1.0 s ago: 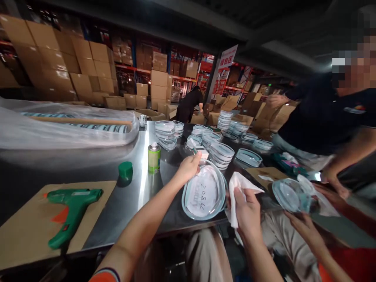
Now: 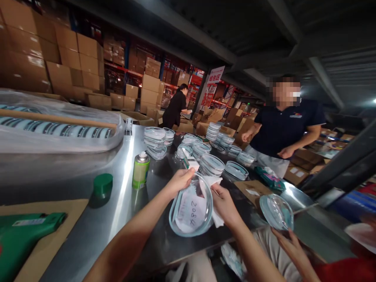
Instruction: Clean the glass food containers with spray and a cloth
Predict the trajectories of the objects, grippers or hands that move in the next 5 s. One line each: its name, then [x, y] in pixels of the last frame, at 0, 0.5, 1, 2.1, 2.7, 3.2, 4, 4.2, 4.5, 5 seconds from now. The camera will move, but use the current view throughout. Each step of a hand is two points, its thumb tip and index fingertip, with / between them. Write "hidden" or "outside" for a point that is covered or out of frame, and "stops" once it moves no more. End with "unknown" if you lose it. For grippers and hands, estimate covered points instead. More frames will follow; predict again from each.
clear oval container with blue rim and paper label: [192, 206] [194, 210] [195, 212] [197, 217] [196, 217] [198, 216] [199, 220] [197, 215] [198, 212] [191, 211]
white wiping cloth: [215, 197] [219, 221] [217, 220] [220, 228] [221, 224] [221, 225] [222, 218] [232, 197] [232, 193] hidden
left hand: [196, 167]/[189, 181] [201, 173]/[196, 184] [202, 174]/[194, 186] [206, 178]/[199, 190] [207, 179]/[198, 190] [204, 172]/[195, 186] [205, 176]/[197, 190] [204, 171]/[194, 184] [201, 169]/[194, 182] [202, 173]/[193, 188]
right hand: [204, 187]/[201, 191] [203, 202]/[197, 187] [204, 200]/[201, 193] [206, 207]/[205, 200] [209, 204]/[212, 202] [208, 199]/[209, 196] [212, 201]/[214, 201] [219, 197]/[222, 198] [220, 194]/[224, 196] unknown

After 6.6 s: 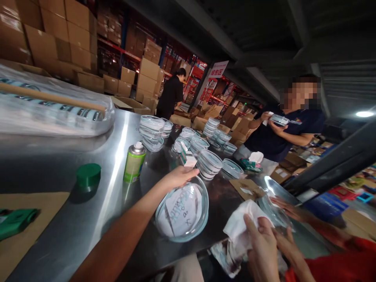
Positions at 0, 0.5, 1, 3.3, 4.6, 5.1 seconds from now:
clear oval container with blue rim and paper label: [182, 209] [183, 201] [183, 194] [172, 187] [171, 190] [171, 190]
white wiping cloth: hidden [235, 218] [221, 214] [224, 219] [220, 232] [209, 241]
left hand: [203, 169]/[188, 180] [196, 160]/[184, 174] [183, 161]/[176, 174] [150, 195]/[151, 187] [176, 198]/[168, 183] [204, 219]/[195, 208]

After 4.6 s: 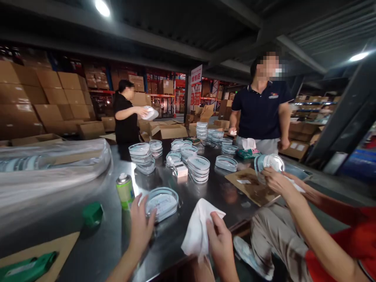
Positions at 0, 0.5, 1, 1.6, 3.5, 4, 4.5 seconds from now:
white wiping cloth: [200, 227] [190, 237] [190, 240] [181, 252] hidden [189, 248] [191, 226]
left hand: [158, 209]/[150, 198] [178, 219]/[175, 213] [171, 241]/[175, 223] [165, 223]/[164, 213] unknown
right hand: [206, 218]/[205, 211] [207, 224]/[207, 217] [203, 238]/[204, 219] [204, 241]/[200, 236] unknown

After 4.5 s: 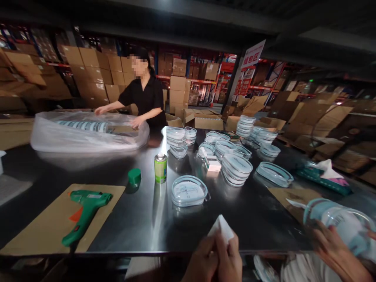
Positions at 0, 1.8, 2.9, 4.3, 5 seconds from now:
clear oval container with blue rim and paper label: [189, 191] hidden [190, 196] [188, 201] [181, 225]
white wiping cloth: [222, 230] [188, 186] [178, 190] [219, 209] [202, 233]
right hand: [220, 234]/[217, 229] [190, 190]/[186, 193] [178, 198]/[175, 199] [219, 204]/[219, 203] [194, 220]/[192, 220]

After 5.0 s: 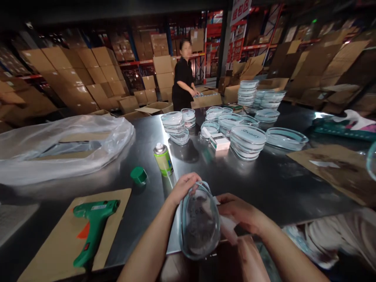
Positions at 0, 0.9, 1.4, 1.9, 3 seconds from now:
clear oval container with blue rim and paper label: [199, 220] [195, 231] [201, 215] [195, 181] [206, 179]
white wiping cloth: [227, 226] [207, 220] [223, 187] [234, 182] [249, 176]
left hand: [197, 177]/[201, 183] [207, 188]/[211, 193] [193, 171]/[196, 174] [166, 165]/[170, 161] [180, 167]/[192, 165]
right hand: [213, 212]/[212, 212] [207, 213]/[202, 208] [222, 184]/[220, 182] [230, 181]/[228, 175] [245, 175]/[248, 167]

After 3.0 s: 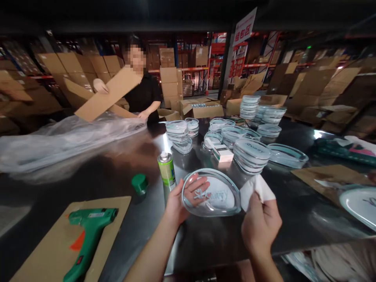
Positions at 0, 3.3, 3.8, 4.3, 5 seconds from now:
clear oval container with blue rim and paper label: [211, 193] [214, 194] [216, 209] [220, 237] [227, 210]
white wiping cloth: [256, 193] hidden [269, 218] [264, 232] [259, 246]
left hand: [184, 177]/[197, 177] [197, 190]/[197, 191] unknown

